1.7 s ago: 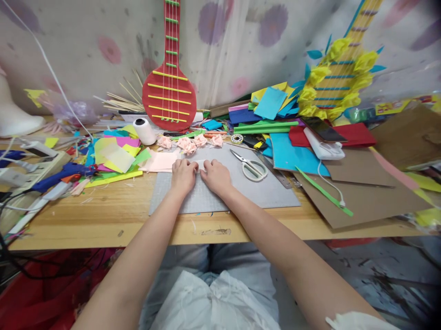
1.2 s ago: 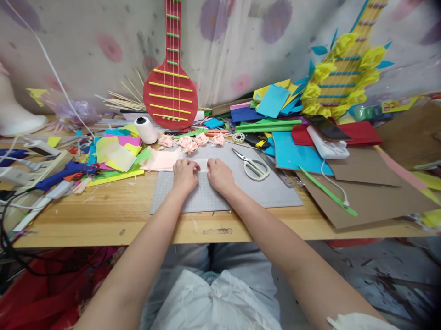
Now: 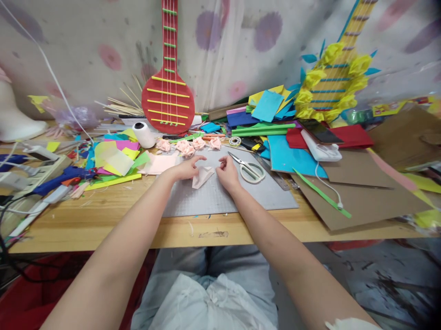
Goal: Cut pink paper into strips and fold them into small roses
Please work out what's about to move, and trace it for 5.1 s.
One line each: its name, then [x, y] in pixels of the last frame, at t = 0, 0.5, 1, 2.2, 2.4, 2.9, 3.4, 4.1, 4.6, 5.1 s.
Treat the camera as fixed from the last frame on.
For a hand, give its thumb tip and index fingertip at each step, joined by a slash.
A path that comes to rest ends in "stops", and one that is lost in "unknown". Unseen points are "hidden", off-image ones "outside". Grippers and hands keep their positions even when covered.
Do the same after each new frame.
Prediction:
pale pink paper piece: [203, 176] [205, 167] [202, 170] stops
left hand: [198, 174]/[206, 162] [203, 164]/[202, 160] [193, 175]/[197, 165] [192, 176]/[196, 168] [193, 176]/[195, 168] [191, 173]/[194, 166] [193, 174]/[192, 163] [192, 172]/[192, 162] [195, 173]/[196, 173] [194, 174]/[196, 174]
right hand: [220, 169]/[219, 161] [215, 171]/[212, 161] [214, 171]/[207, 164] [216, 173]/[209, 166] [217, 173]/[211, 169] [216, 173]/[210, 169] [211, 172]/[209, 168] stops

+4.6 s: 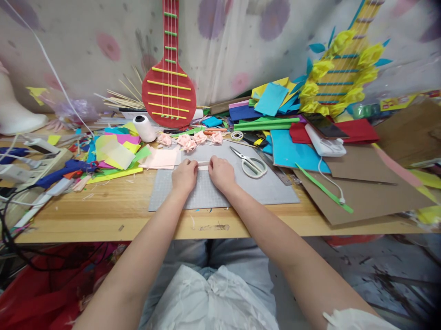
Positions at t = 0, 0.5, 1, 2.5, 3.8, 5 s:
left hand: [196, 168]/[197, 167] [196, 168]/[197, 168] [188, 169]/[195, 165] [201, 166]/[198, 164] [203, 170]/[204, 170] [191, 152]/[190, 158]

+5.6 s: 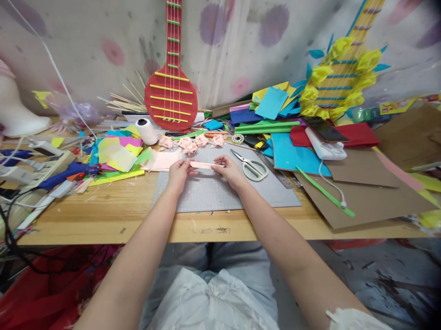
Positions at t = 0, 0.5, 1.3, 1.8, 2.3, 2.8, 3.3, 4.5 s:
left hand: [191, 156]/[193, 160] [203, 165]/[197, 162] [200, 165]/[191, 162] [203, 168]/[194, 164] [201, 167]/[192, 163] [200, 164]/[193, 154] [205, 169]/[203, 158] [198, 166]/[194, 160]
right hand: [211, 166]/[215, 161] [207, 167]/[210, 162] [216, 165]/[220, 160] [208, 165]/[209, 169] [210, 165]/[209, 162] [210, 166]/[211, 166] [210, 167]/[210, 167] [216, 163]/[220, 157]

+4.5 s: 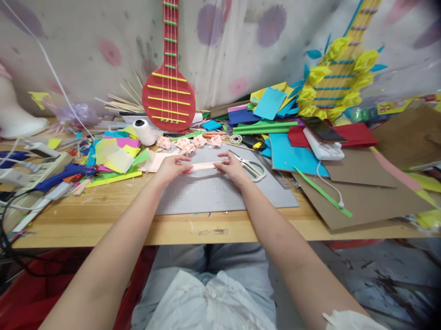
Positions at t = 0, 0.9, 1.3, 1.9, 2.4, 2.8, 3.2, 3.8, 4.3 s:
pale pink paper piece: [203, 166] [205, 154] [204, 158] stops
pale pink paper piece: [157, 161] [167, 161] [169, 162] [201, 168] [201, 170] stops
left hand: [195, 167]/[191, 161] [173, 169]/[173, 167] [173, 158]/[175, 157] [203, 175]/[205, 172] [190, 174]/[191, 174] [189, 174]/[189, 172] [186, 169]/[182, 160] [185, 171]/[182, 159] [185, 171]/[185, 167]
right hand: [214, 164]/[218, 157] [218, 152]/[219, 150] [212, 155]/[211, 146] [208, 173]/[203, 172] [216, 173]/[215, 173] [215, 170]/[216, 171] [213, 166]/[217, 158] [212, 166]/[215, 162] [212, 166]/[214, 164]

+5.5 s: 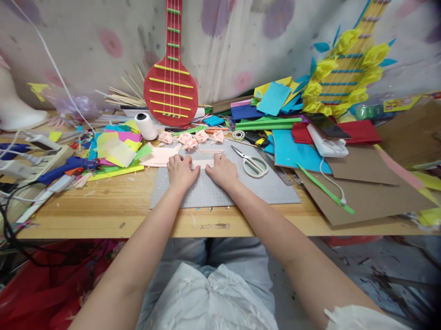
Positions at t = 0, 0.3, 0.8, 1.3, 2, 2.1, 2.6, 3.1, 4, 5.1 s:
pale pink paper piece: [202, 164] [202, 164] [202, 163] [198, 168] [201, 161] [200, 160] [203, 159] [203, 158] [206, 155] [204, 160]
left hand: [198, 166]/[191, 164] [186, 168]/[190, 163] [188, 168]/[186, 155] [187, 168]/[194, 157] [190, 164]/[187, 154] [189, 164]/[186, 156] [192, 169]/[195, 168] [196, 168]/[195, 169] [197, 166]/[201, 165] [188, 164]/[198, 162]
right hand: [208, 165]/[215, 159] [220, 164]/[217, 159] [219, 163]/[218, 153] [209, 171]/[202, 167] [208, 172]/[198, 166] [206, 173]/[197, 170] [205, 169]/[204, 170] [206, 167]/[207, 169] [205, 167]/[204, 165] [211, 166]/[206, 162]

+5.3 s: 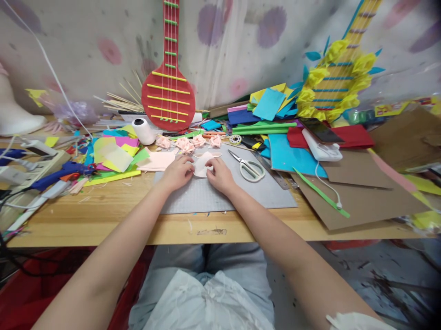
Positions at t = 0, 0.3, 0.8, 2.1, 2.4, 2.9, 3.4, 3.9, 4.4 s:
left hand: [191, 172]/[195, 174] [189, 173]/[191, 174] [199, 178]/[203, 175] [200, 171]/[200, 166] [201, 171]/[200, 166] [201, 172]/[201, 172] [202, 172]/[203, 172] [200, 172]/[202, 170] [202, 175]/[201, 171]
right hand: [210, 171]/[206, 166] [209, 170]/[206, 166] [210, 172]/[206, 173] [209, 176]/[206, 168] [209, 176]/[206, 169] [209, 177]/[206, 173] [208, 176]/[202, 173] [204, 175]/[205, 175] [206, 178]/[205, 175]

